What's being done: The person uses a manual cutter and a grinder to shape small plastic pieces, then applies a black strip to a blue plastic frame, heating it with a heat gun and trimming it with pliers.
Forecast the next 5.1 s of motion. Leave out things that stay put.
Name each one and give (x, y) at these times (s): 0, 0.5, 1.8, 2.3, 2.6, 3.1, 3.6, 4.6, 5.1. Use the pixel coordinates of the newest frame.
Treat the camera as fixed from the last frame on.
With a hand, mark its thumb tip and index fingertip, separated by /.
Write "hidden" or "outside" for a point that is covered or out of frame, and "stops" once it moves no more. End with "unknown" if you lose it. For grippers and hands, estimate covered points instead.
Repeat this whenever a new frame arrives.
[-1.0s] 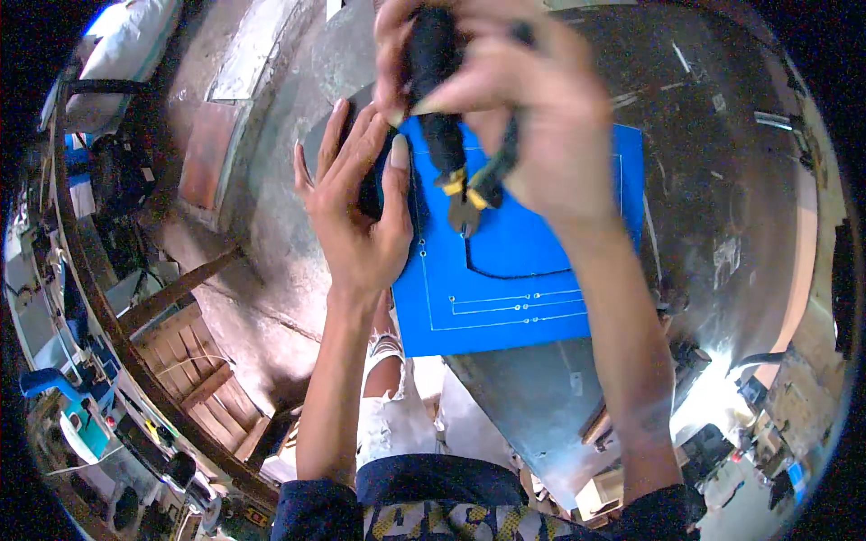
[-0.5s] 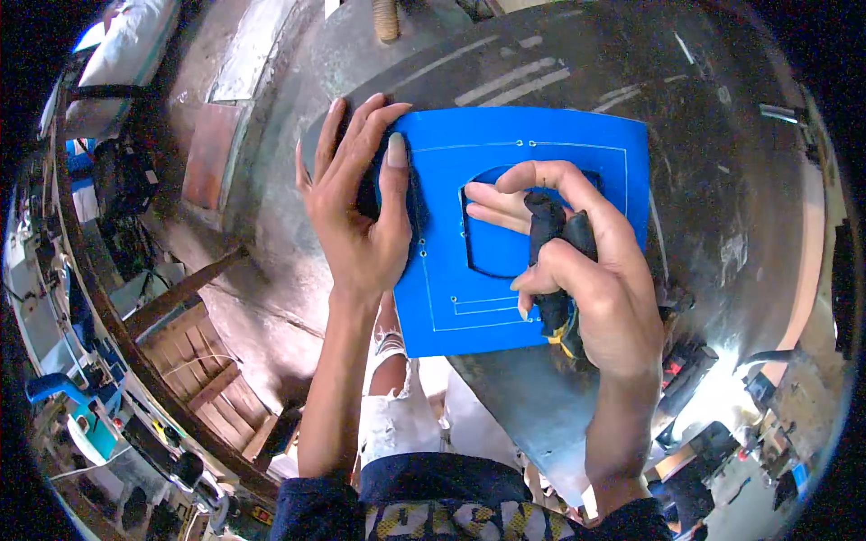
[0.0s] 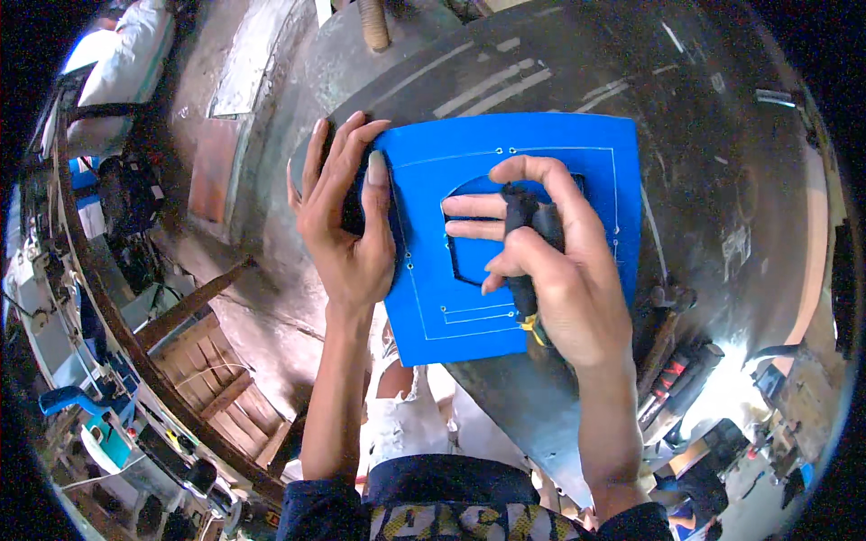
blue square plastic board with black strip: (507, 238) (507, 238) (507, 238) (506, 234) (509, 239) (515, 255) (548, 268) (558, 269) (558, 269)
black and yellow cutting pliers: (533, 270) (618, 187) (388, 125) (578, 290) (581, 297) (661, 347) (636, 328) (639, 314) (633, 321)
left hand: (382, 159)/(386, 124) (424, 189)/(383, 120) (427, 216)/(373, 134) (433, 200)/(390, 125) (436, 224)/(383, 150) (455, 380)/(436, 377) (466, 300)/(429, 161) (468, 305)/(443, 157) (474, 306)/(460, 164)
right hand: (509, 248)/(493, 176) (667, 176)/(588, 31) (305, 54)/(337, 85) (580, 257)/(528, 190) (576, 289)/(546, 224) (663, 321)/(667, 272) (705, 371)/(722, 261) (698, 311)/(707, 233) (685, 306)/(698, 279)

